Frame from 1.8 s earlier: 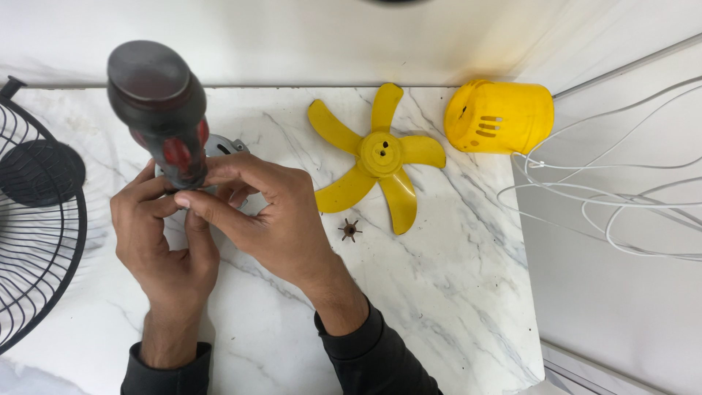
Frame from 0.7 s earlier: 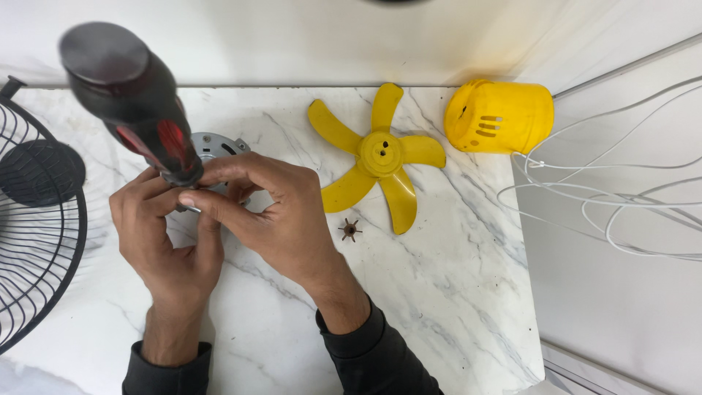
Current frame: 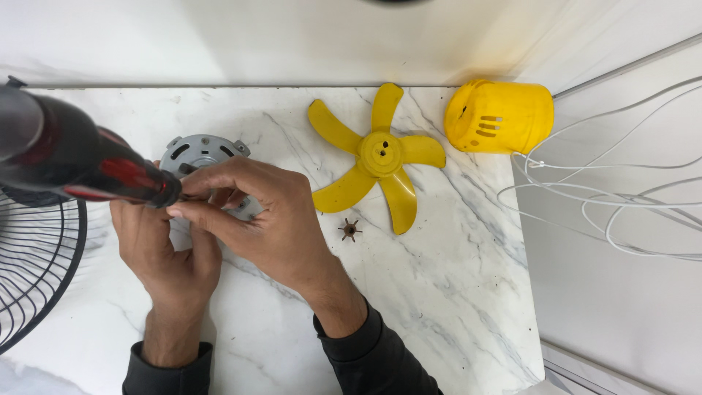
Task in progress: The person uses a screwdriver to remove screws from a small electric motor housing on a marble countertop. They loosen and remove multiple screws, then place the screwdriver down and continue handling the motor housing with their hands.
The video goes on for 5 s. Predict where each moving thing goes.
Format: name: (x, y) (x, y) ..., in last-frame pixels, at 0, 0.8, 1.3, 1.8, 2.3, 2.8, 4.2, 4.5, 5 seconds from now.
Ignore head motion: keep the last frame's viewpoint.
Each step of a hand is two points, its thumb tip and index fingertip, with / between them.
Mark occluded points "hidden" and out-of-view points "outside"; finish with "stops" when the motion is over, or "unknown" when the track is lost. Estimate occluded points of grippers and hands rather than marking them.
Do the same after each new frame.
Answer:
black and red screwdriver: (101, 168) (167, 130) (163, 155) (134, 145) (112, 130) (143, 145) (229, 92) (184, 89) (181, 105)
left hand: (199, 202)/(191, 195) (207, 197)/(197, 199) (207, 201)/(203, 204) (206, 203)/(202, 204) (212, 199)/(201, 202) (208, 204)/(204, 201) (209, 205)/(199, 205) (214, 211)/(208, 205) (201, 207)/(194, 207)
right hand: (181, 215)/(188, 196) (192, 203)/(199, 176) (185, 211)/(201, 195) (187, 211)/(197, 192) (191, 206)/(195, 187) (188, 210)/(201, 196) (230, 169)/(242, 159) (241, 157)/(249, 152) (248, 160)/(248, 152)

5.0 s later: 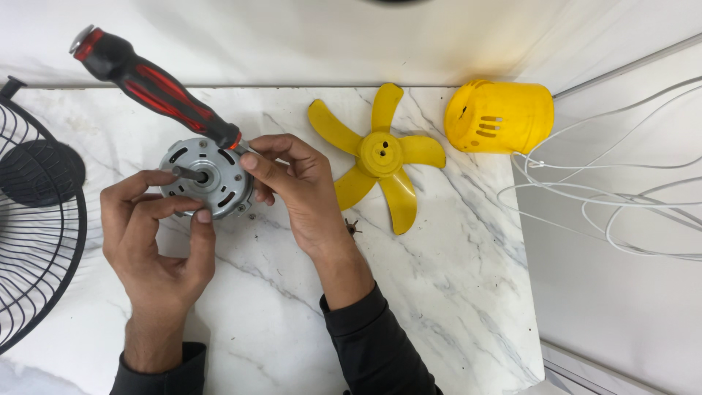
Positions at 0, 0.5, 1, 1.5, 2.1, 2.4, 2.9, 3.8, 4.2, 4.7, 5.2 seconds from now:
black and red screwdriver: (181, 105) (198, 149) (251, 115) (257, 108) (247, 111) stops
left hand: (201, 208)/(194, 208) (214, 208)/(201, 205) (230, 209)/(207, 198) (231, 207)/(213, 203) (231, 205)/(210, 207) (224, 208)/(193, 206) (224, 205)/(207, 194) (220, 201)/(198, 192) (219, 200)/(204, 187) (186, 194)/(182, 191) (206, 194)/(192, 201)
right hand: (248, 161)/(248, 153) (271, 181)/(278, 177) (271, 190)/(256, 136) (250, 188)/(257, 127) (218, 189)/(248, 132) (219, 188)/(247, 131) (222, 187)/(249, 134) (224, 181)/(250, 132) (223, 181)/(249, 136) stops

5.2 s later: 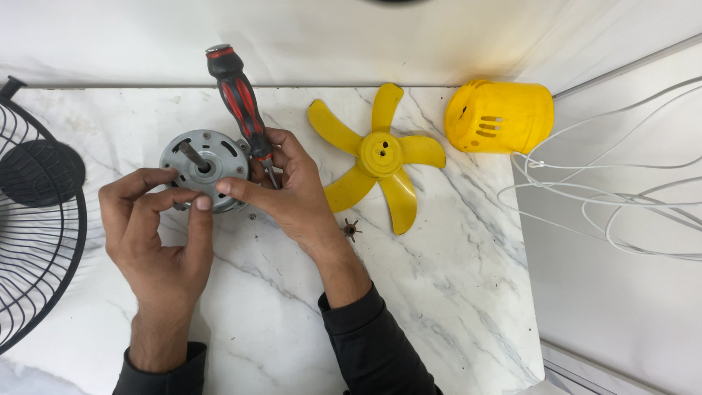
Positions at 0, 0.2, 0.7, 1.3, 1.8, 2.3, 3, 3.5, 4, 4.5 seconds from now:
left hand: (205, 194)/(191, 201) (211, 195)/(192, 202) (208, 200)/(187, 205) (202, 194)/(194, 199) (196, 195)/(190, 201) (202, 198)/(192, 199) (208, 192)/(167, 160) (210, 192)/(188, 171) (205, 193)/(188, 178) (203, 198)/(194, 182)

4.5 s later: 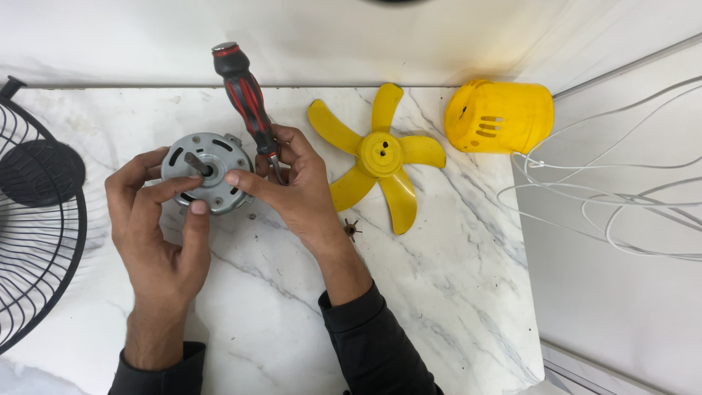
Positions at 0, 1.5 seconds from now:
black and red screwdriver: (252, 110) (268, 102)
right hand: (224, 174)/(250, 126) (254, 149)/(276, 122)

